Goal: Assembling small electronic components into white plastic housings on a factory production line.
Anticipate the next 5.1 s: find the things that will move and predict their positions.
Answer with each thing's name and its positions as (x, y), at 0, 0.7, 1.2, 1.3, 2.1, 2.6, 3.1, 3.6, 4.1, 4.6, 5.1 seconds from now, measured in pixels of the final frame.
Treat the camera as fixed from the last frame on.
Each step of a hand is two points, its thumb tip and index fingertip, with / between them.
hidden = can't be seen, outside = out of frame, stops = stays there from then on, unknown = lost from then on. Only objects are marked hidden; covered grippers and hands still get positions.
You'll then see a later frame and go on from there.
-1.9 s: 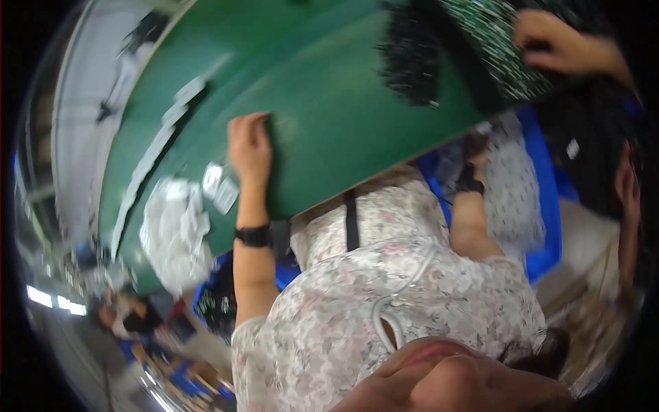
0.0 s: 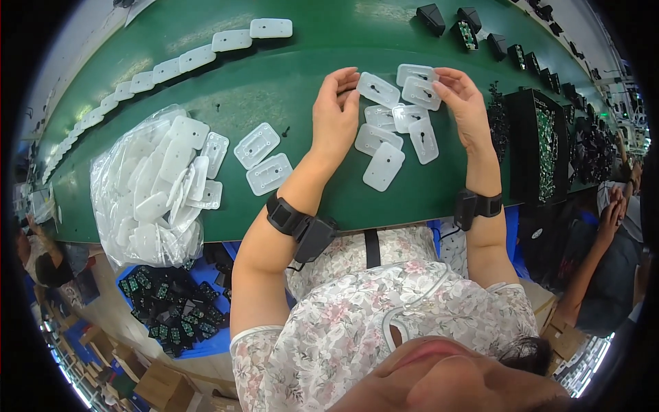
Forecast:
white plastic cover: (378, 90) (380, 92) (328, 67) (316, 94) (304, 91) (294, 74) (283, 57) (274, 42) (273, 27) (273, 21) (268, 28)
white plastic cover: (382, 117) (382, 117) (382, 117) (382, 117) (382, 117) (382, 117) (382, 117) (382, 117) (382, 117) (382, 117) (400, 122)
white plastic cover: (421, 93) (444, 111) stops
white plastic cover: (416, 75) (447, 87) stops
black plastic housing: (430, 19) (428, 14) (409, 20) (412, 22) (352, 59) (307, 92) (314, 74) (283, 22) (289, 38) (283, 35) (280, 38)
left hand: (360, 92)/(354, 69) (363, 101)/(367, 72) (349, 99)/(379, 72) (327, 93)/(350, 60) (315, 88)/(325, 51) (302, 99)/(321, 70) (324, 86)/(317, 61) (328, 72)/(329, 72) (343, 81)/(341, 78) (378, 123)/(373, 98) (391, 141)/(399, 105)
right hand: (433, 84)/(434, 70) (437, 20)/(414, 8) (414, 30)/(412, 6) (419, 32)/(410, 8) (386, 62)/(372, 37) (363, 77)/(337, 63) (354, 54)/(333, 41) (332, 20)/(324, 8) (301, 18)/(302, 16) (299, 11)/(301, 9) (448, 23)/(459, 13)

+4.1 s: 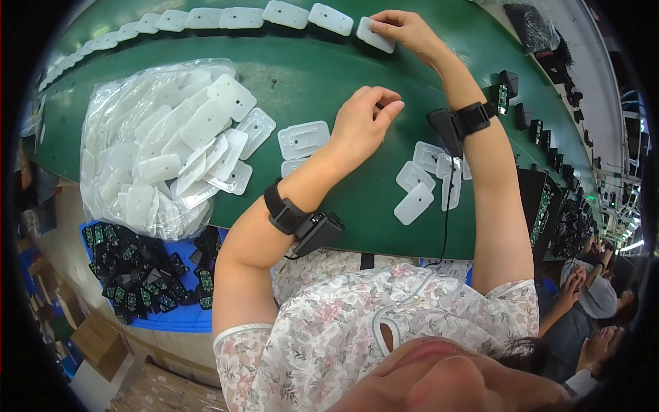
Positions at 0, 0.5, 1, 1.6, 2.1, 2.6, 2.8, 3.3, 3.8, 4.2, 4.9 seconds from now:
white plastic cover: (376, 35) (390, 32) (382, 39) stops
white plastic cover: (429, 158) (429, 158) (432, 155) (431, 152) (406, 122) (400, 132) (404, 125) (414, 106) (424, 86) (393, 47) (385, 39)
black plastic housing: (373, 47) (371, 44) (338, 38) stops
black plastic housing: (498, 99) (498, 99) (496, 97) (476, 104) (471, 102) (407, 121) (405, 126) (412, 124) (407, 71) (398, 64) (379, 51)
black plastic housing: (509, 82) (509, 82) (509, 82) (509, 82) (509, 82) (509, 82) (509, 82) (509, 82) (509, 82) (509, 82) (487, 75)
left hand: (398, 104)/(393, 99) (416, 151)/(419, 129) (415, 167)/(434, 140) (405, 145)/(424, 137) (381, 100)/(396, 91) (361, 108)/(398, 99) (363, 115)/(397, 101) (380, 123)/(404, 103) (401, 104)/(391, 87) (402, 106)/(394, 92) (385, 168)/(420, 154)
right hand: (371, 26)/(368, 24) (374, 20)/(372, 17) (485, 78)/(496, 73) (477, 109)/(482, 92) (468, 110)/(476, 91) (416, 134)/(418, 106) (416, 136)/(417, 108) (420, 130)/(416, 103) (425, 78)/(421, 57) (393, 40)/(389, 32) (482, 39)/(484, 34)

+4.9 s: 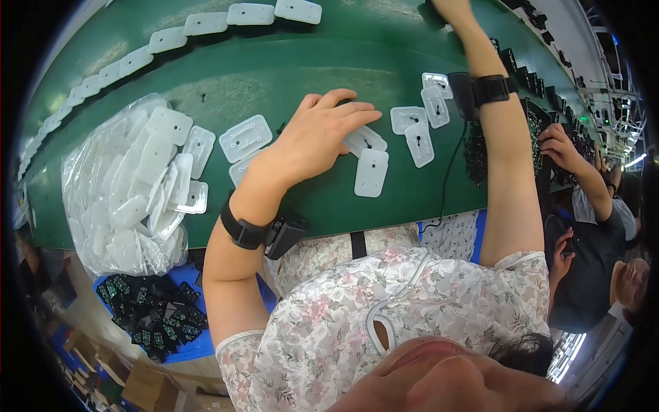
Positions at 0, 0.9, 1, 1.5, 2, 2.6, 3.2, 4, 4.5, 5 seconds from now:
white plastic cover: (364, 141) (357, 89) (353, 86) (344, 82) (337, 92) (336, 89) (335, 86) (317, 22) (317, 10) (293, 13)
black plastic housing: (435, 12) (413, 20) (415, 26) (399, 43) (342, 78) (332, 89) (332, 74) (322, 42) (317, 25) (291, 28)
left hand: (345, 143)/(378, 117) (338, 103)/(351, 65) (336, 101)/(348, 63) (331, 93)/(340, 57) (306, 88)/(325, 65) (301, 110)/(327, 76) (323, 89)/(316, 64) (354, 87)/(347, 84) (357, 95)/(352, 90) (370, 130)/(391, 114)
right hand: outside (429, 22)/(414, 5) (422, 28)/(413, 12) (403, 52)/(395, 26) (364, 82)/(345, 58) (361, 95)/(329, 76) (348, 64)/(333, 49) (321, 18)/(318, 5) (327, 2)/outside (461, 37)/(447, 19)

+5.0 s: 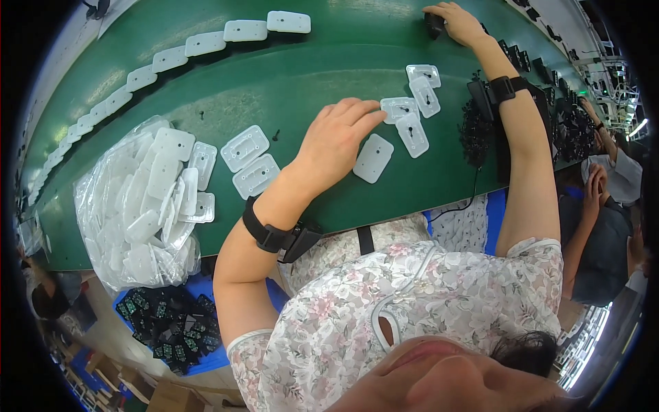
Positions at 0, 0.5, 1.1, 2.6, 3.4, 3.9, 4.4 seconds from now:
white plastic cover: (398, 109) (392, 111) (335, 93) (329, 25) (311, 22) (287, 26) (287, 26)
white plastic cover: (373, 158) (373, 158) (373, 158) (373, 158) (373, 158) (373, 158) (351, 121)
black plastic housing: (433, 24) (411, 44) (352, 71) (313, 14) (313, 35) (288, 40) (288, 40)
black plastic housing: (449, 31) (449, 31) (449, 31) (449, 31) (449, 31) (449, 31) (395, 34)
left hand: (361, 130)/(378, 112) (376, 124)/(391, 96) (316, 98)/(321, 67) (338, 82)/(327, 70) (351, 94)/(345, 88) (355, 129)/(347, 105) (338, 141)/(333, 118)
right hand: (444, 26)/(427, 9) (411, 51)/(410, 25) (369, 76)/(358, 51) (341, 25)/(328, 5) (316, 17)/(309, 15) (423, 0)/outside (391, 40)/(395, 19)

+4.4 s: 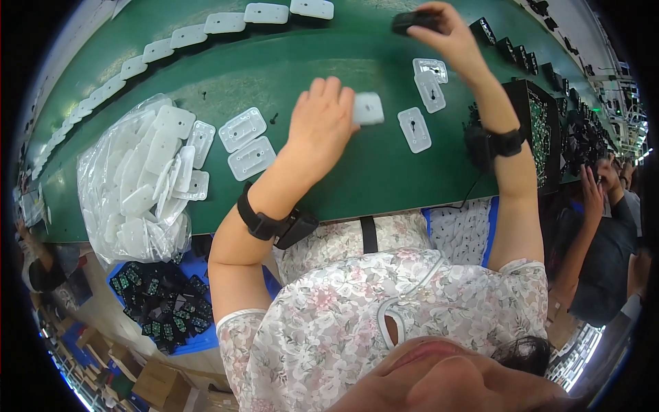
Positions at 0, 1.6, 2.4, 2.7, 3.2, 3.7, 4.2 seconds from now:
white plastic cover: (364, 108) (338, 79) outside outside (346, 3) (309, 14) (309, 14)
white plastic cover: (414, 130) (414, 130) (414, 130) (414, 130) (414, 130) (414, 130) (427, 129)
black plastic housing: (416, 23) (335, 64) (369, 9) outside (345, 16) (311, 26) (311, 26)
black plastic housing: (482, 32) (482, 32) (482, 32) (482, 32) (482, 32) (470, 42) (456, 53)
left hand: (349, 129)/(345, 104) (319, 81)/(321, 56) (349, 72)/(343, 66) (349, 75)/(348, 73) (356, 77)/(355, 74) (359, 89)/(358, 80) (388, 133)/(402, 110)
right hand: (412, 30)/(416, 9) (352, 59)/(341, 44) outside outside outside (459, 1)/outside (440, 55)/(447, 39)

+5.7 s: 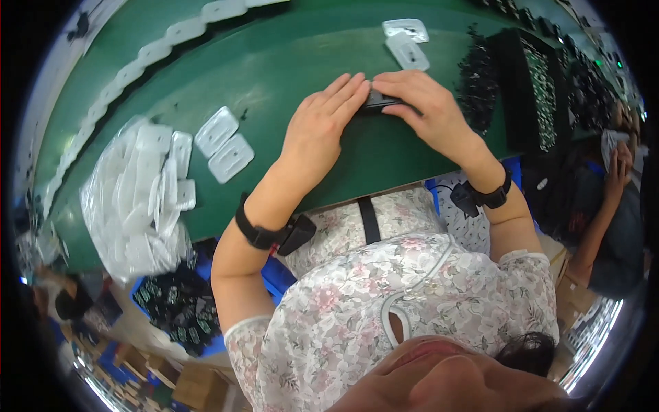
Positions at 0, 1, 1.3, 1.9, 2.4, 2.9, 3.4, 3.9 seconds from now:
white plastic cover: (379, 106) (374, 29) outside outside outside outside outside hidden
white plastic cover: (408, 54) (408, 54) (408, 54) (408, 54) (421, 65) (356, 98) (349, 127) hidden
black plastic housing: (381, 99) (369, 9) outside (306, 3) (306, 3) (306, 3) (306, 3) hidden
black plastic housing: outside outside outside outside outside (445, 57) (407, 109) (341, 137)
left hand: (333, 117)/(365, 87) (355, 69)/(349, 52) (375, 73)/(368, 59) (377, 75)/(374, 62) (400, 79)/(393, 47) (352, 116)/(364, 90) (324, 128)/(350, 102) (301, 141)/(327, 112)
right hand: (389, 108)/(377, 83) (371, 37)/(366, 17) outside outside outside (409, 44)/(428, 32) (403, 111)/(408, 89) (357, 133)/(345, 112)

